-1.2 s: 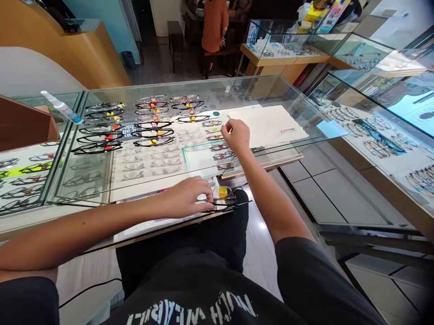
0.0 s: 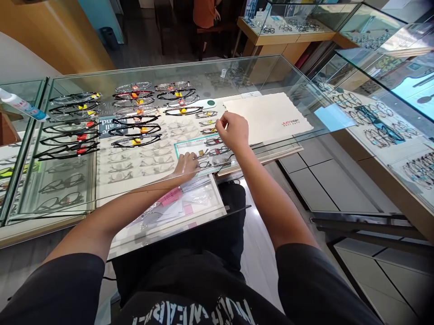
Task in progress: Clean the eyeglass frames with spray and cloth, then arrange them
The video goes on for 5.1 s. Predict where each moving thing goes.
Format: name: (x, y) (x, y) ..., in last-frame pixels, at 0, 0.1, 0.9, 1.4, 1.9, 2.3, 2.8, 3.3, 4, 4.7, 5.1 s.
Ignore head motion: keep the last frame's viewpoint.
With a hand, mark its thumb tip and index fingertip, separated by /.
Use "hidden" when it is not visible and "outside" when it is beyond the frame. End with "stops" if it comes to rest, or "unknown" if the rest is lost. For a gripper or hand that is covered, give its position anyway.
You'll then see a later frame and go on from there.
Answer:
black eyeglasses with yellow tag: (183, 111) (183, 111) (183, 111) (183, 111) (183, 111) (183, 111) (183, 111) (180, 109) (203, 197) (195, 149) (195, 147)
left hand: (199, 168)/(198, 169) (199, 167)/(198, 169) (197, 162)/(196, 161) (194, 154)/(195, 154) (194, 156)/(195, 156) (199, 164)/(199, 165) (202, 147)/(198, 153) (190, 121)/(185, 121) (208, 210)/(208, 203) (203, 156)/(193, 155) (205, 155)/(194, 156)

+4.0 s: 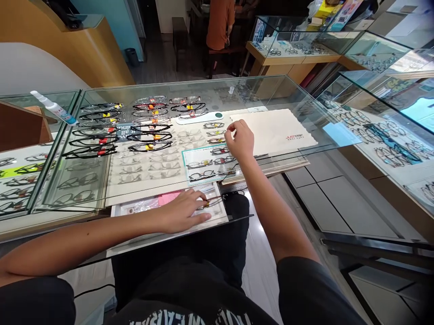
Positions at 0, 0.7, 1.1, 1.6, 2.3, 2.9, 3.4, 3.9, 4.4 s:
black eyeglasses with yellow tag: (207, 202) (202, 157) (202, 155) (198, 154) stops
dark thin-rimmed eyeglass frames (bunch): (189, 110) (189, 110) (189, 110) (189, 110) (189, 110) (192, 109) (193, 111) (194, 109) (220, 187)
left hand: (211, 216)/(211, 210) (208, 164)/(199, 162) (211, 164)/(200, 164) (208, 183)/(206, 183) (138, 174)/(132, 181) (191, 112)/(186, 115) (195, 118)/(189, 115) (199, 116)/(190, 113) (216, 195)/(205, 198)
right hand: (229, 132)/(228, 133) (229, 132)/(229, 134) (228, 132)/(228, 134) (228, 134)/(231, 135) (205, 116)/(202, 116) (226, 97)/(229, 99) (222, 97)/(225, 99) (223, 96)/(225, 99) (222, 91)/(224, 99)

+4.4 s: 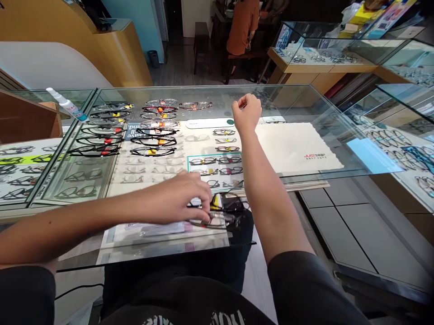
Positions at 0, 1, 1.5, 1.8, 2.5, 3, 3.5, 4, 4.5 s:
dark thin-rimmed eyeglass frames (bunch): (218, 209) (195, 143) (203, 144) stops
left hand: (213, 218)/(201, 218) (194, 151)/(193, 152) (203, 149)/(202, 151) (204, 149)/(202, 151) (198, 142)/(203, 141) (199, 144)/(203, 142) (210, 178)/(207, 182) (209, 223)/(185, 228) (204, 121)/(200, 104)
right hand: (235, 98)/(237, 106) (231, 99)/(232, 107) (228, 99)/(227, 108) (227, 100)/(227, 107) (226, 100)/(224, 105) (226, 101)/(226, 107) (228, 105)/(231, 108) stops

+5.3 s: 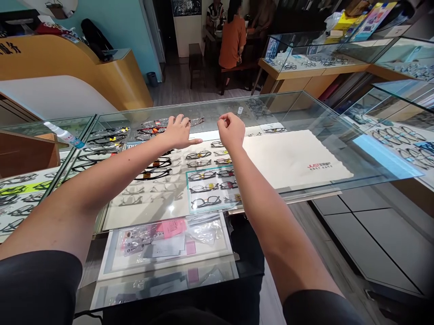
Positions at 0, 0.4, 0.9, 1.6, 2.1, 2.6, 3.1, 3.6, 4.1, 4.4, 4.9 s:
clear pink eyeglasses with red tag: (192, 122) (201, 128) (204, 245) (189, 194) (196, 146) stops
black eyeglasses with orange tag: (158, 163) (158, 163) (158, 163) (158, 163) (158, 163) (158, 163) (158, 163) (158, 163) (158, 163) (158, 163) (143, 167)
left hand: (202, 136)/(191, 126) (204, 161)/(200, 128) outside/(197, 248) (196, 212)/(193, 188) (207, 154)/(197, 148) (210, 152)/(203, 150) (215, 207)/(203, 211) (120, 200)/(101, 214) (47, 186)/(40, 200) (46, 185)/(40, 200) (48, 186)/(43, 198)
right hand: (221, 122)/(219, 122) (223, 120)/(219, 121) (232, 107)/(228, 116) (228, 111)/(225, 118) (223, 109)/(224, 124) (214, 112)/(219, 126) (211, 116)/(219, 135) (214, 118)/(225, 134) unknown

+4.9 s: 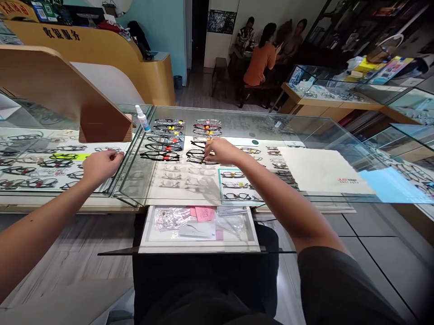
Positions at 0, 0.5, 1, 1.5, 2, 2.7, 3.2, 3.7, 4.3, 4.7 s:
black oval eyeglasses with yellow tag: (202, 160) (208, 241) (205, 195) stops
black eyeglasses with orange tag: (201, 154) (202, 235) (203, 189) stops
dark navy eyeglasses with orange tag: (201, 144) (201, 144) (201, 144) (201, 144) (201, 144) (201, 144) (206, 144) (207, 145) (202, 238) (202, 203)
right hand: (205, 159)/(205, 161) (208, 242)/(208, 242) (207, 196)/(206, 198) (206, 196)/(205, 197) (205, 200)/(205, 196) (207, 144)/(212, 146) (207, 145)/(208, 143) (211, 144)/(210, 144) (206, 234)/(210, 236) (204, 202)/(205, 203)

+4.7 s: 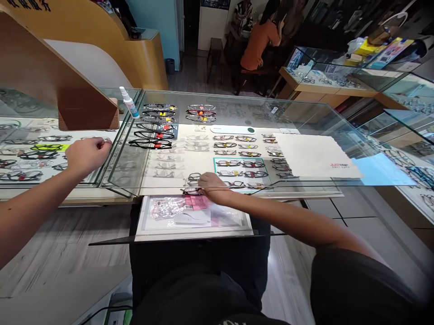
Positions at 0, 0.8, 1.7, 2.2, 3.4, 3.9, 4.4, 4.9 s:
dark navy eyeglasses with orange tag: (197, 191) (198, 159) stops
right hand: (199, 190)/(200, 191) (201, 159)/(201, 160) (201, 172)/(202, 171) (200, 173)/(201, 173) (198, 165)/(198, 165) (198, 157)/(200, 155) (198, 158)/(199, 156) (171, 219)/(178, 222)

